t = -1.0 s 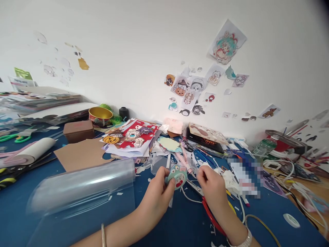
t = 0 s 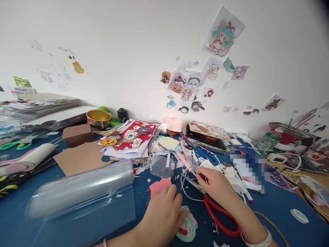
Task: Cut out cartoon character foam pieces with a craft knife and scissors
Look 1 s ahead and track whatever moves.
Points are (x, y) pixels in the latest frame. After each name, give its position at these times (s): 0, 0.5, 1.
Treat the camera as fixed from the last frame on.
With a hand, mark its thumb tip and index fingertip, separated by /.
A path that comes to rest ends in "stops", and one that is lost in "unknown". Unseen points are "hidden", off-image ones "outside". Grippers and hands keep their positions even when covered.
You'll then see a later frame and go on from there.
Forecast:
craft knife with translucent handle: (207, 180) (198, 185) (214, 187)
left hand: (183, 209)/(180, 204) (173, 188)/(172, 193) (185, 240)/(186, 224)
right hand: (199, 174)/(200, 182) (191, 177)/(181, 166) (198, 170)/(192, 160)

